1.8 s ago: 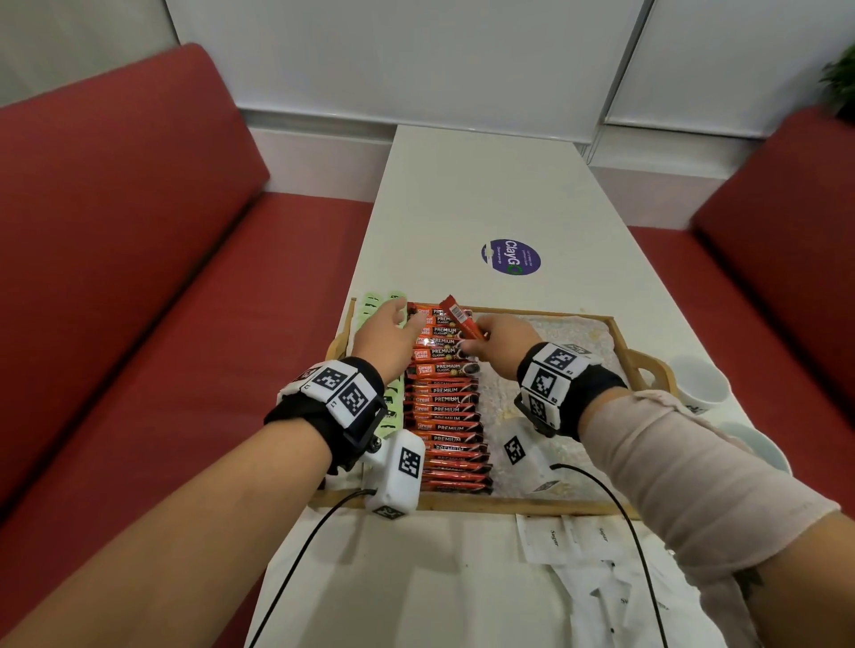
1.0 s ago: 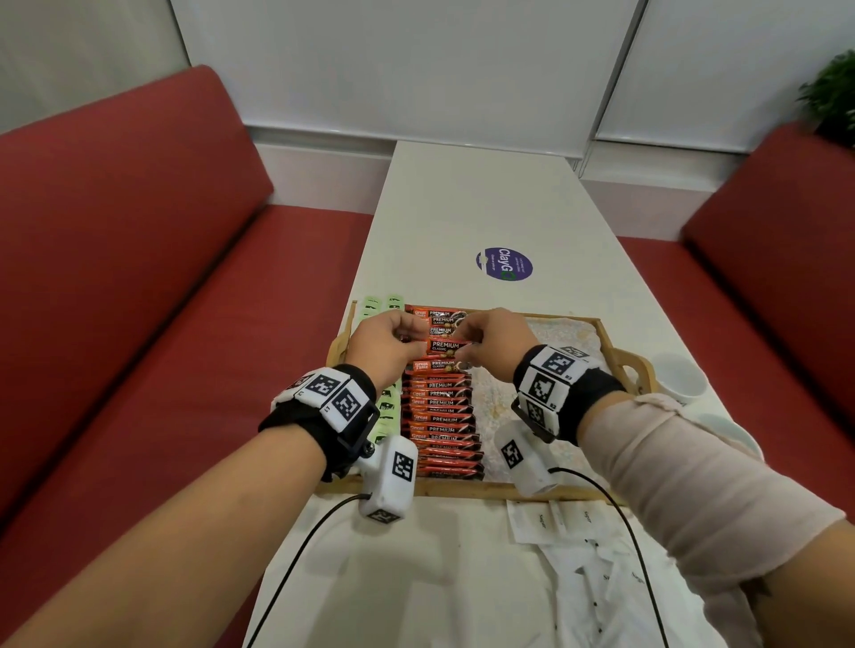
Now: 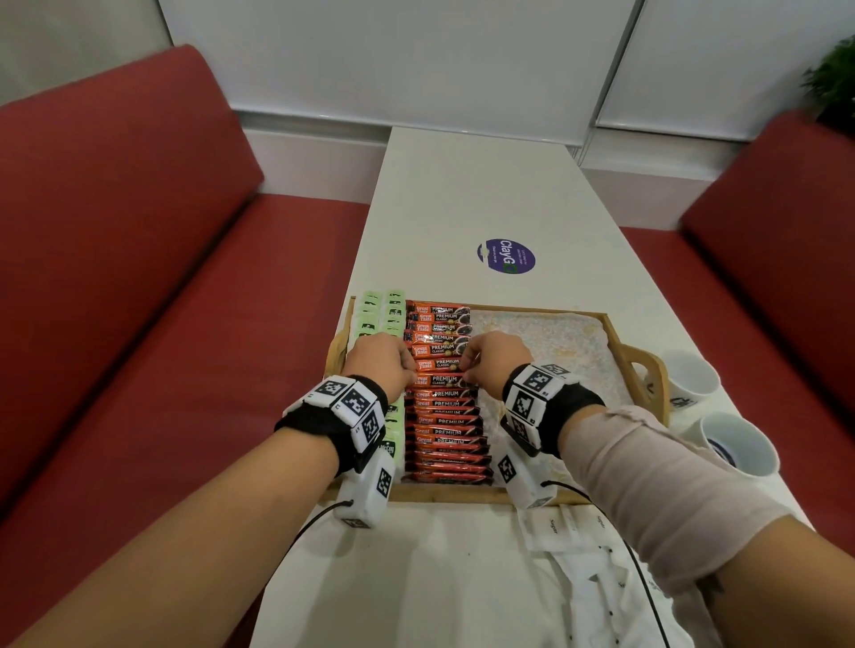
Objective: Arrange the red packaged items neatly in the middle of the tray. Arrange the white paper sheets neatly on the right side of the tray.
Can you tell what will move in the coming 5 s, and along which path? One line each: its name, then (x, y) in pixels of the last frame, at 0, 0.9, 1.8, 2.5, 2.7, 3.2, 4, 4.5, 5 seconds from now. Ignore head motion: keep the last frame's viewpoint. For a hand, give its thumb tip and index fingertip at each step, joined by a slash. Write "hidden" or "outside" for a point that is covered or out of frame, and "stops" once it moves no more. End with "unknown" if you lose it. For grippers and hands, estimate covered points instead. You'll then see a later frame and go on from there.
stack of white sugar packets: hidden hidden hidden hidden (588, 612) (582, 596) (540, 550) (474, 523) (464, 536)
left hand: (415, 375)/(416, 373) (497, 442)/(485, 409) outside/(579, 590) outside/(556, 581) outside/(551, 585) (544, 627)/(534, 576) (545, 497)/(592, 537) (498, 523)/(489, 497) (487, 546)/(480, 507)
right hand: (468, 375)/(464, 368) (523, 429)/(532, 421) outside/(666, 597) outside/(623, 581) outside/(606, 581) (579, 639)/(602, 571) (531, 529)/(555, 506) outside/(508, 580) outside/(477, 641)

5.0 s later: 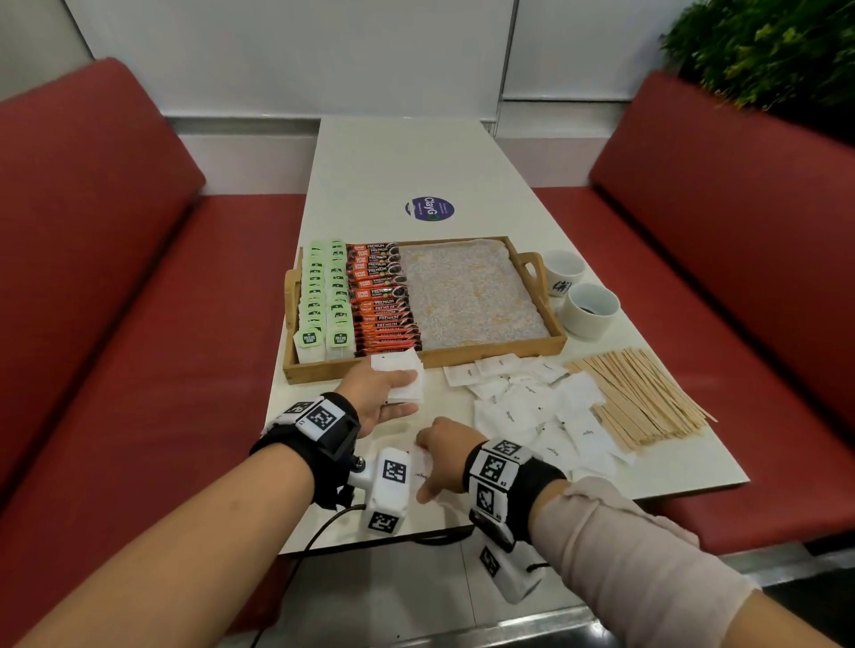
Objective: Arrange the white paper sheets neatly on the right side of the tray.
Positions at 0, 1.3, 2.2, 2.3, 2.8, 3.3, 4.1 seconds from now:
stack of white sugar packets: (399, 375) (424, 366) (428, 345) (425, 337) (404, 295) (386, 252) (374, 249)
white sugar packet: (462, 375) (465, 375) (468, 364) (478, 358) (463, 284) (431, 241) (411, 249)
left hand: (415, 374)/(410, 358) (440, 359)/(434, 350) (442, 336)/(436, 329) (439, 328)/(433, 323) (417, 284)/(411, 281) (396, 243)/(392, 240) (383, 236)/(375, 238)
right hand: (414, 492)/(420, 448) (473, 387)/(476, 367) (470, 341)/(465, 346) (478, 330)/(474, 338) (474, 287)/(479, 269) (442, 248)/(441, 242) (423, 254)/(419, 245)

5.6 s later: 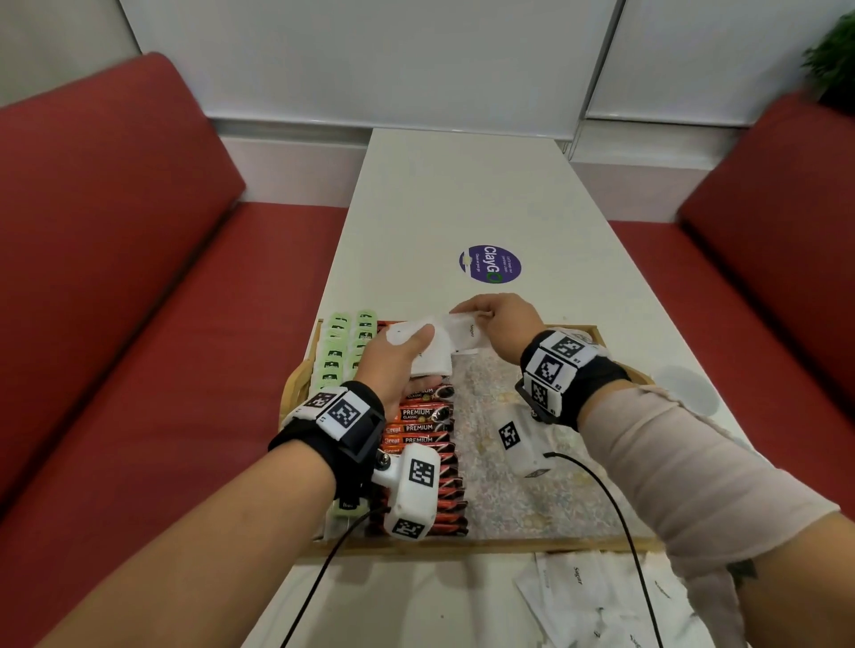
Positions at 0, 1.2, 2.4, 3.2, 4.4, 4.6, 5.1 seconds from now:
stack of white sugar packets: (422, 347) (404, 338) (414, 349) (399, 334) stops
white sugar packet: (464, 330) (469, 347) (462, 352) (462, 352) hidden hidden hidden
white sugar packet: hidden hidden hidden (470, 320) (462, 346) stops
left hand: (429, 325)/(428, 322) (406, 320)/(404, 314) (398, 330)/(416, 326) (401, 328)/(398, 317) (402, 330)/(399, 318) (405, 328)/(400, 320) (401, 313)/(403, 316)
right hand: (485, 315)/(454, 313) (477, 338)/(479, 325) (427, 312)/(447, 320) (488, 313)/(476, 307) (470, 330)/(475, 321) (455, 308)/(466, 313) (421, 339)/(443, 340)

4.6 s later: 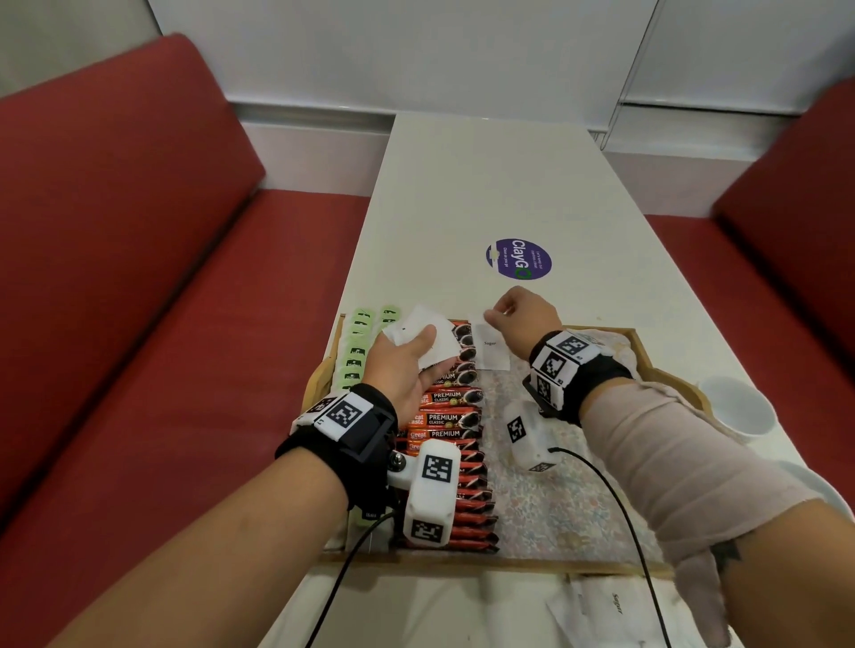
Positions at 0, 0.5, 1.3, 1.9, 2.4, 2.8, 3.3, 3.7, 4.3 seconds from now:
stack of white sugar packets: (423, 335) (428, 335) (447, 351) (428, 330) (431, 330) (429, 328) (435, 330) (416, 331) (419, 334)
white sugar packet: hidden (450, 331) (478, 323) (505, 351) (492, 352) (495, 362) (495, 362) hidden hidden
white sugar packet: hidden hidden hidden hidden hidden hidden (464, 324) (505, 337) (494, 360)
left hand: (433, 327)/(427, 318) (430, 311)/(431, 314) (461, 349)/(460, 325) (432, 329)/(425, 311) (437, 331)/(430, 314) (438, 328)/(425, 313) (430, 320)/(433, 311) (414, 325)/(419, 315) (417, 329)/(426, 320)
right hand: (486, 307)/(497, 312) (451, 340)/(475, 341) (490, 308)/(489, 301) (518, 336)/(515, 331) (503, 341)/(503, 336) (494, 303)/(498, 319) (475, 324)/(485, 324) (521, 321)/(528, 319) (504, 345)/(513, 343)

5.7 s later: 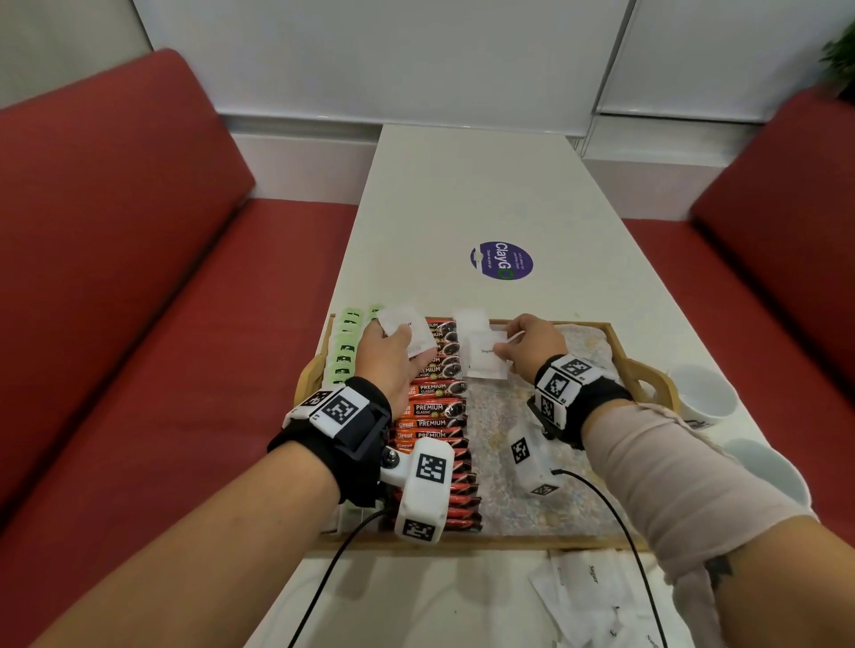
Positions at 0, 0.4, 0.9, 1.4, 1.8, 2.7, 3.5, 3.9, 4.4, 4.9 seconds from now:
white sugar packet: (488, 351) (477, 359) (477, 363) (481, 375) hidden hidden hidden hidden hidden hidden
white sugar packet: hidden hidden (411, 328) (456, 334) (491, 358) (477, 370) stops
small stack of white sugar packets: hidden hidden hidden hidden hidden hidden hidden hidden (592, 583) (557, 577)
left hand: (406, 327)/(408, 312) (405, 324)/(408, 311) (401, 331)/(410, 316) (444, 338)/(441, 322) (428, 334)/(431, 320) (436, 340)/(442, 323) (579, 526)/(587, 516) (581, 588)/(599, 591) (565, 608)/(586, 596) (565, 581)/(520, 537)
right hand: (495, 345)/(504, 338) (483, 351)/(493, 344) (470, 349)/(493, 330) (463, 335)/(480, 348) (501, 366)/(508, 369) (483, 373)/(498, 381) (633, 517)/(654, 526) (626, 573)/(660, 575) (594, 587)/(616, 598) (560, 574)/(594, 598)

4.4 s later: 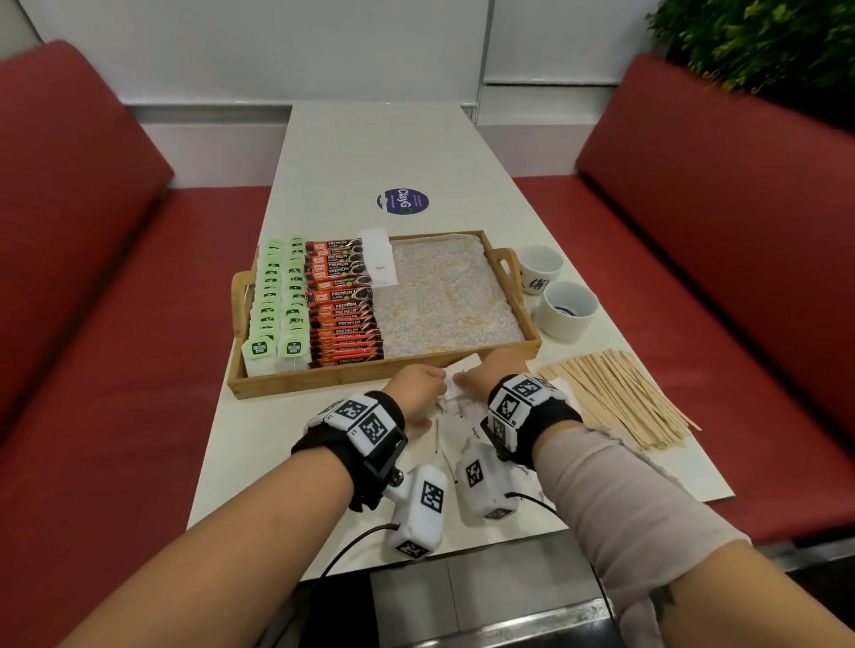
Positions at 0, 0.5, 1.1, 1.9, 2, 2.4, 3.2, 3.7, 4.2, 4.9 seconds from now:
small stack of white sugar packets: (460, 375) (429, 363) (402, 367) (360, 314) (352, 301) (334, 258) (331, 252) (335, 250) (332, 253) (319, 256)
white sugar packet: hidden hidden (441, 385) (411, 320) (411, 296) (392, 262) (381, 271) (382, 273) (379, 272) (374, 271)
white sugar packet: hidden hidden hidden hidden hidden hidden hidden hidden (359, 249) (391, 273)
left hand: (439, 386)/(452, 377) (431, 360)/(409, 355) (408, 373)/(410, 360) (368, 316)/(370, 303) (359, 300)/(360, 289) (342, 259)/(340, 249) (340, 250)/(337, 241) (350, 252)/(342, 241) (350, 247)/(349, 241) (312, 242)/(326, 245)
right hand: (461, 377)/(476, 382) (430, 360)/(447, 362) (435, 392)/(468, 382) (417, 325)/(415, 320) (423, 302)/(417, 302) (403, 276)/(410, 269) (387, 281)/(395, 275) (384, 269)/(397, 270) (367, 252)/(370, 259) (399, 276)/(403, 278)

